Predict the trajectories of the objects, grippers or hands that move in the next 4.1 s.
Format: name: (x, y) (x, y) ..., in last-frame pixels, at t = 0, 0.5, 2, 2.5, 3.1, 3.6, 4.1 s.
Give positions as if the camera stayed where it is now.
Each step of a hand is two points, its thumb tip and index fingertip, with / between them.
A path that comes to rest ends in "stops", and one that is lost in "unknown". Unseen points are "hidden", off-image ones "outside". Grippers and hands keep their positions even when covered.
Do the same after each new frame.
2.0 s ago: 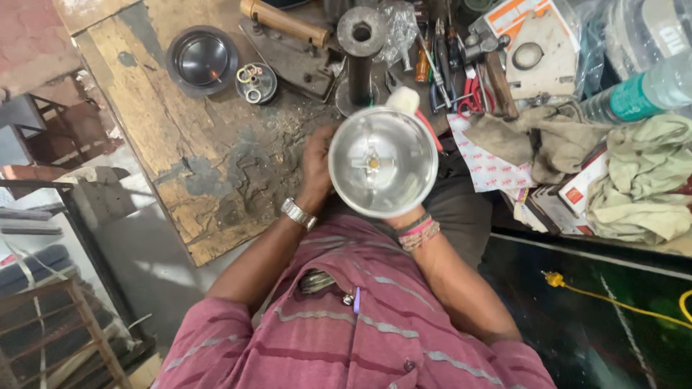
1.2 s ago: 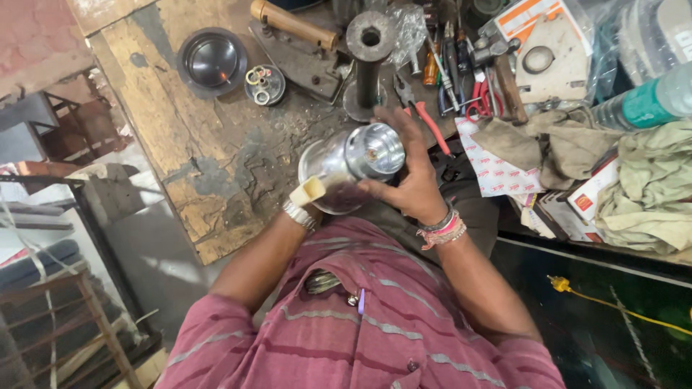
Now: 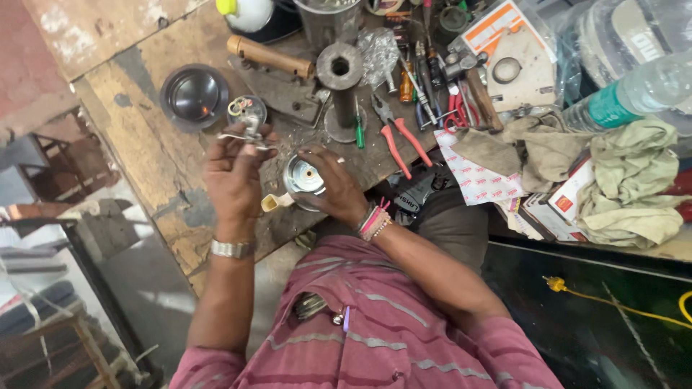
metal mixer blade assembly: (250, 136) (303, 123) (327, 130) (326, 131) (324, 131) (322, 131) (318, 130)
small oil bottle with red cap: hidden (442, 22) (412, 94) (360, 115) (364, 114) (374, 108) (402, 99)
left hand: (251, 147)/(243, 128) (308, 135)/(296, 117) (325, 137)/(323, 118) (326, 141)/(323, 121) (325, 141)/(321, 122) (320, 141)/(315, 123) (320, 138)/(314, 123)
right hand: (296, 196)/(301, 152) (430, 27)/(440, 20) (432, 96)/(415, 80) (372, 123)/(356, 104) (375, 119)/(361, 104) (398, 113)/(383, 100) (397, 115)/(409, 91)

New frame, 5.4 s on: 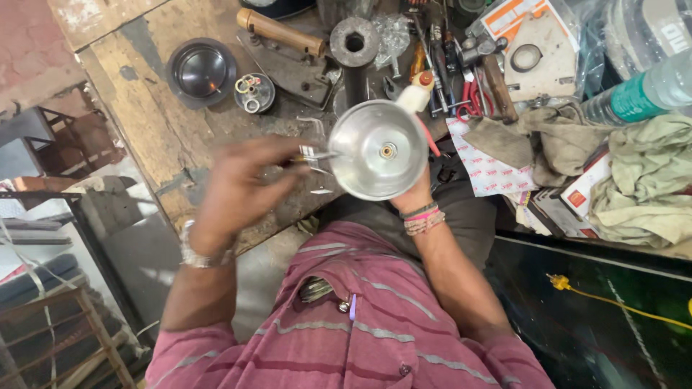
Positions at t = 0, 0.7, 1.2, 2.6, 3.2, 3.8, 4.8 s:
steel mixer jar with cream handle: (378, 150) (356, 158) (318, 180) (314, 175) (316, 170) (327, 166) (325, 167)
crumpled clear plastic bag: (391, 38) (391, 38) (391, 38) outside (407, 24) stops
left hand: (306, 170)/(310, 142) (355, 162)/(357, 149) (336, 186)/(345, 174) (342, 182)/(343, 162) (350, 172)/(348, 148) (358, 174)/(355, 146) (340, 167)/(345, 142)
right hand: (415, 141)/(393, 129) (408, 136)/(385, 129) (407, 66)/(409, 61) (409, 35)/(398, 22) (381, 62)/(379, 53) (356, 143)/(354, 130) (554, 37)/(555, 22)

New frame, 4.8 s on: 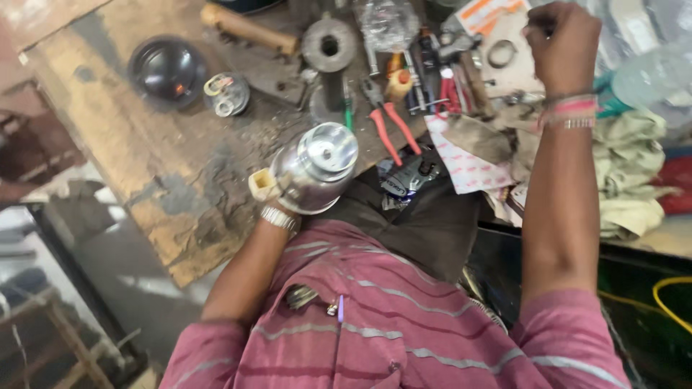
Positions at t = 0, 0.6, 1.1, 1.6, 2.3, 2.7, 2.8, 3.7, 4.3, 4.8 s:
small round metal cap: (501, 54) (502, 57) (452, 77) hidden hidden hidden hidden hidden hidden hidden
orange-and-white packet with beige iron-shaped plate: (504, 43) (504, 43) (504, 43) (516, 49) (524, 41) (537, 29) (504, 39) (457, 42) stops
small hinged box of washers: hidden hidden hidden hidden hidden hidden hidden (515, 23) (526, 31) (529, 32)
right hand: (532, 35)/(533, 21) (501, 69)/(500, 39) (455, 87)/(456, 60) (529, 43)/(567, 7) (544, 30)/(565, 5) (552, 27)/(576, 3) (541, 23)/(561, 1) (508, 53)/(527, 10) (527, 42)/(530, 39) (518, 39)/(524, 38)

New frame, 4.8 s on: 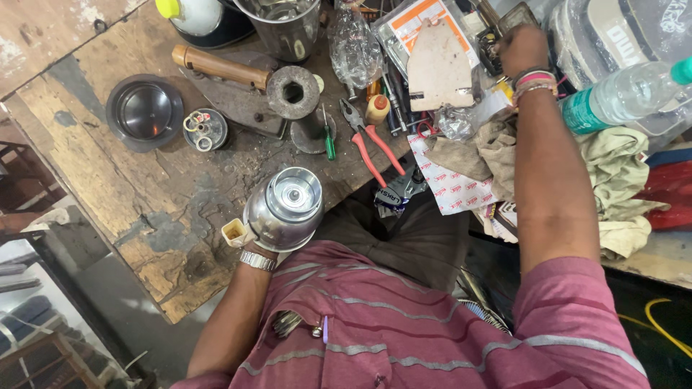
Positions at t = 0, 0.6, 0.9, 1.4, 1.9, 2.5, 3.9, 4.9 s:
steel mixer jar with cream handle: (283, 211) (298, 199) (293, 206) (297, 204) (300, 204) (298, 207) stops
small hinged box of washers: (504, 40) (486, 49) stops
left hand: (312, 211)/(307, 179) (316, 207)/(312, 175) (315, 204)/(314, 171) (319, 207)/(316, 172) (321, 207)/(317, 170) (321, 207)/(320, 172) (318, 214)/(311, 178) (317, 213)/(312, 177)
right hand: (495, 46)/(501, 44) (365, 149)/(359, 137) (302, 203)/(298, 194) (310, 202)/(298, 195) (315, 207)/(304, 199) (434, 81)/(432, 79) (310, 205)/(299, 196) (312, 207)/(301, 200)

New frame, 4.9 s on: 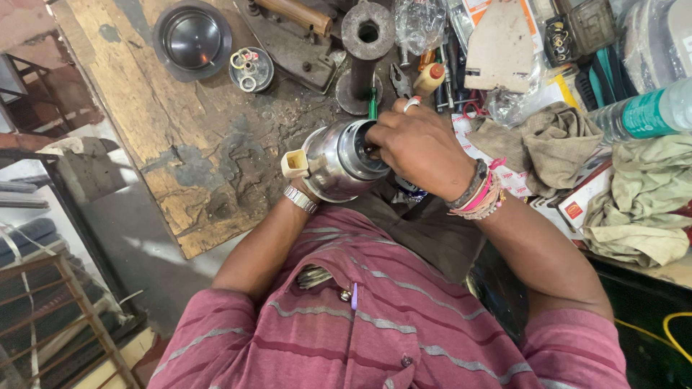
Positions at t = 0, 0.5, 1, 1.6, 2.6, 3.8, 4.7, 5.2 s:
steel mixer jar with cream handle: (344, 161) (338, 158) (336, 157) (327, 156) (335, 155) (335, 157) stops
cream plastic coupler: hidden hidden hidden (403, 84) (370, 145) (362, 142) (364, 143) (367, 140)
left hand: (367, 170)/(369, 134) (363, 168)/(365, 133) (355, 163)/(359, 130) (339, 154)/(348, 124) (351, 154)/(359, 126) (364, 163)/(370, 135) (338, 154)/(355, 130) (341, 155)/(354, 133)
right hand: (383, 151)/(375, 141) (434, 58)/(428, 47) (366, 48)/(381, 34) (416, 89)/(416, 86) (368, 139)/(374, 134) (369, 152)/(376, 126) (369, 155)/(384, 102) (375, 152)/(377, 111)

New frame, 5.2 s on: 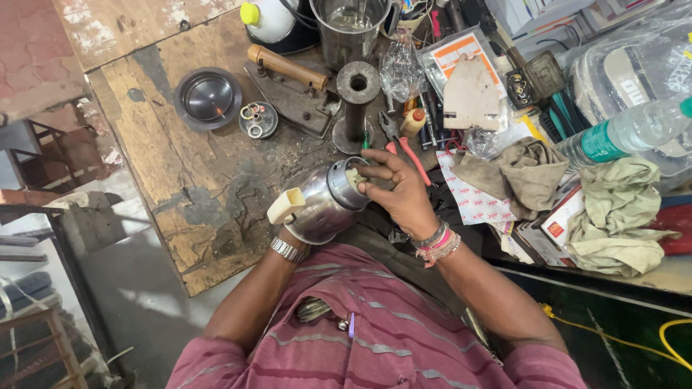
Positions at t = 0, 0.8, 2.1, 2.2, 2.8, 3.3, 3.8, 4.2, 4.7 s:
steel mixer jar with cream handle: (328, 201) (342, 203) (290, 192) (287, 192) (290, 183) (296, 186) (301, 192) (303, 196) (304, 207)
red-handled pliers: (397, 144) (397, 144) (392, 159) (391, 167) (391, 160) (386, 177) (390, 176) (391, 176) (396, 162)
cream plastic coupler: (356, 179) (365, 173) (333, 174) (324, 173) (333, 168) (352, 179) (356, 182) (354, 181) (333, 177)
left hand: (333, 195)/(345, 174) (347, 192)/(367, 181) (288, 182)/(300, 161) (287, 183)/(300, 161) (292, 174)/(302, 151) (293, 175)/(300, 152) (309, 189)/(315, 166) (308, 190)/(311, 165) (329, 209)/(329, 183)
right hand: (363, 189)/(363, 155) (359, 196)/(398, 137) (394, 194)/(403, 170) (400, 195)/(406, 179) (434, 189)/(411, 164) (428, 194)/(401, 179) (424, 191)/(405, 179) (426, 192)/(401, 177) (398, 189)/(402, 172)

